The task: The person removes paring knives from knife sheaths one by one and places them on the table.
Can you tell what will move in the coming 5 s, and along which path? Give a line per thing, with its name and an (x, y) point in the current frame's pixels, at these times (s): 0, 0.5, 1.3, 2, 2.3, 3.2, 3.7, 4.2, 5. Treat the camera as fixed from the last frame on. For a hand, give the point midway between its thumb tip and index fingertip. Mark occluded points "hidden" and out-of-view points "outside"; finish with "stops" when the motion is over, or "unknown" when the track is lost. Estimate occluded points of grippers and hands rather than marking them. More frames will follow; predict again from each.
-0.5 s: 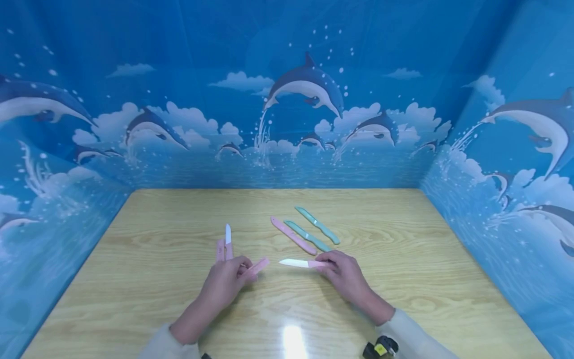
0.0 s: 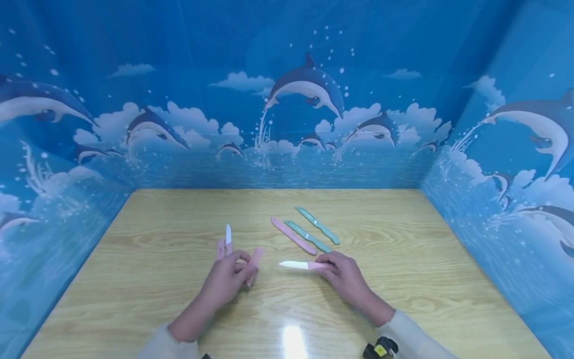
pink paring knife with white blade: (309, 265) (308, 266) (310, 260) (312, 256) (313, 258) (313, 260) (305, 257) (287, 250) (262, 247)
pink knife sheath: (254, 266) (258, 270) (260, 273) (260, 275) (260, 274) (261, 274) (258, 268) (253, 259) (242, 254)
left hand: (253, 266) (258, 270) (260, 273) (261, 274) (262, 275) (262, 271) (258, 265) (249, 257) (239, 253)
right hand: (315, 267) (314, 270) (317, 261) (317, 262) (314, 264) (314, 267) (305, 264) (287, 257) (262, 253)

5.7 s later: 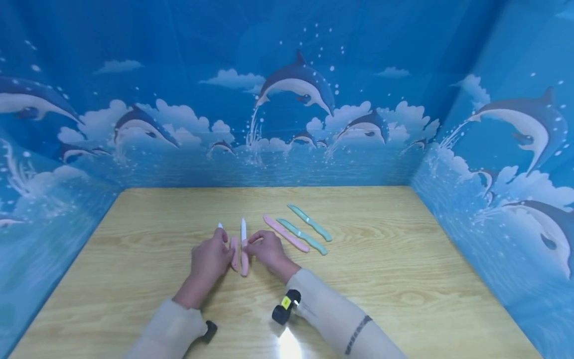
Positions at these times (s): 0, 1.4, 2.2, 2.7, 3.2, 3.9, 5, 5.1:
pink paring knife with white blade: (244, 245) (242, 248) (242, 264) stops
left hand: (229, 245) (231, 246) (251, 238) (266, 232) (273, 231) (269, 230) (266, 234) (268, 235)
right hand: (245, 248) (245, 252) (259, 250) (274, 244) (287, 238) stops

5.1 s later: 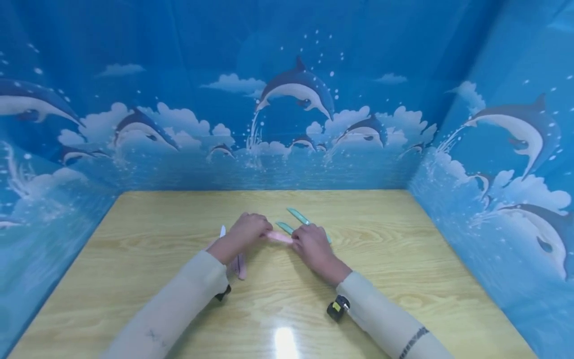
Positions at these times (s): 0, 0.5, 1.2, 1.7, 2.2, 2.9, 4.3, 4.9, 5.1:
pink paring knife with white blade: (287, 239) (286, 243) (285, 260) (284, 264) stops
pink knife sheath: (274, 235) (271, 244) (269, 260) (266, 266) stops
left hand: (267, 238) (267, 246) (265, 262) (263, 264) (263, 269) stops
right hand: (290, 241) (291, 246) (291, 261) (290, 260) (290, 265) stops

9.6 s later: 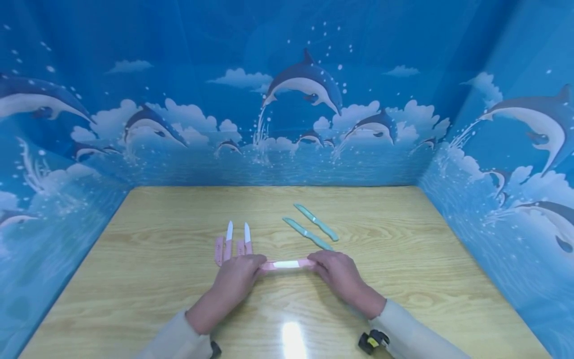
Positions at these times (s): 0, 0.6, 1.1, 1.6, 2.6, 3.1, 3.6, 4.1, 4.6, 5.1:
pink paring knife with white blade: (300, 263) (303, 262) (305, 261) (305, 262) (305, 261) (307, 259) (310, 256) stops

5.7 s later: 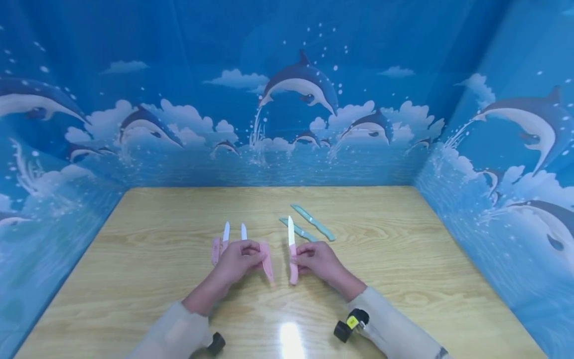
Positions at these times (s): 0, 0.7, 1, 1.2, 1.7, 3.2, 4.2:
pink paring knife with white blade: (292, 249) (274, 242) (271, 242) (269, 244) (267, 246) (268, 260) (268, 260)
pink knife sheath: (266, 260) (259, 251) (258, 252) (258, 254) (259, 258) hidden hidden
left hand: (263, 255) (255, 242) (254, 242) (255, 244) (257, 245) (271, 238) (298, 231)
right hand: (291, 258) (272, 250) (269, 250) (268, 250) (266, 250) (280, 240) (303, 234)

